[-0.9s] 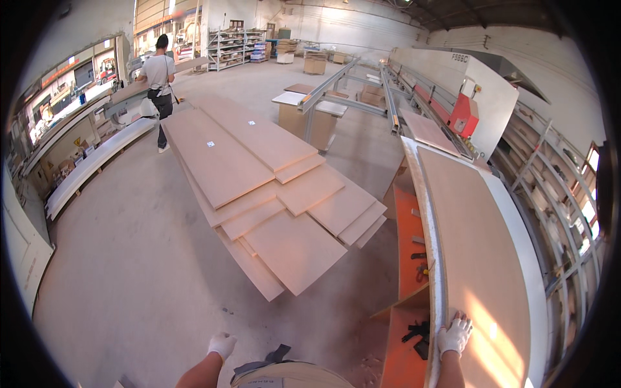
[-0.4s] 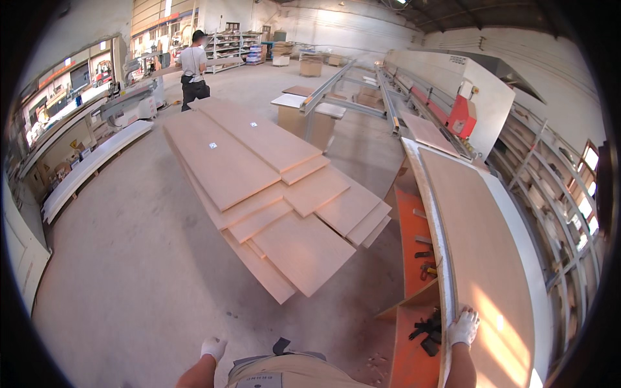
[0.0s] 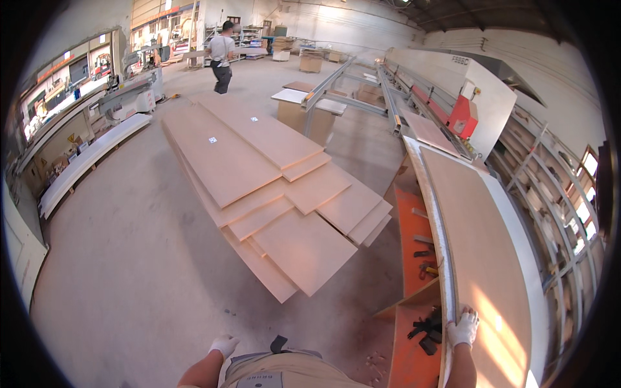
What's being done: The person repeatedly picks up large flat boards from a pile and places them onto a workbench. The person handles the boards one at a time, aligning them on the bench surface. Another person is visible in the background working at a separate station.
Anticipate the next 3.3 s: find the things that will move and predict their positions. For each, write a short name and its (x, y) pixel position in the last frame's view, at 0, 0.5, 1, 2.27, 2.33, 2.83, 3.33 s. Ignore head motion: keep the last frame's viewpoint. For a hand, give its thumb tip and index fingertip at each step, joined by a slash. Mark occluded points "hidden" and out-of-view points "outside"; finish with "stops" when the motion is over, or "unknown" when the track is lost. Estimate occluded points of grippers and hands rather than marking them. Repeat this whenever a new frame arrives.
long light-brown wooden board: (483, 245) (481, 243) (479, 243) (466, 219) (466, 218) (465, 218) (473, 219)
left hand: (239, 339)/(235, 340) (292, 357)/(292, 360) (299, 362)/(294, 364) (311, 366)/(306, 365) (311, 366)/(306, 365) (310, 367)/(305, 366) (230, 361)/(229, 362)

